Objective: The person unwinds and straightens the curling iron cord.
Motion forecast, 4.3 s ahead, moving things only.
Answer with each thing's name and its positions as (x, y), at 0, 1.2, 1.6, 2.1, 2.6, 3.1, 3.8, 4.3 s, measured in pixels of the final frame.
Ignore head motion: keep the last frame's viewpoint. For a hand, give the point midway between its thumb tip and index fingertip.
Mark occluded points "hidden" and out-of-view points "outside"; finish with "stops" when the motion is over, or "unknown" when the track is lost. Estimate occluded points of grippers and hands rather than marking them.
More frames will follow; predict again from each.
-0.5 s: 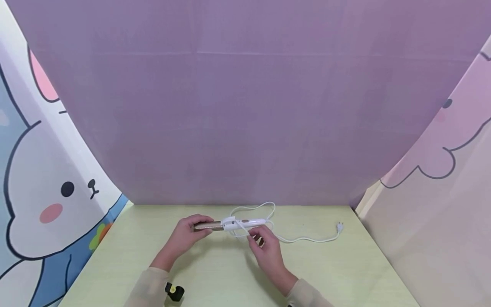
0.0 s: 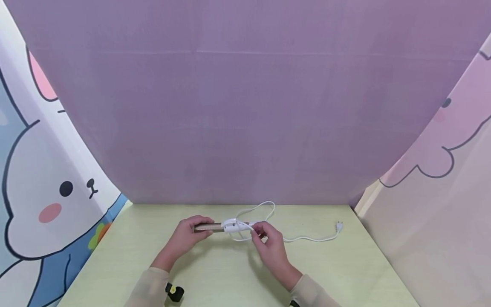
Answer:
white curling iron with cord: (232, 226) (232, 229) (231, 228) (228, 221) (217, 217) (207, 218) (197, 225) (194, 228)
left hand: (212, 229) (212, 231) (211, 230) (207, 225) (197, 222) (189, 223) (178, 229) (175, 232)
right hand: (250, 232) (259, 214) (263, 211) (265, 223) (267, 225) (269, 226) (271, 225) (273, 225)

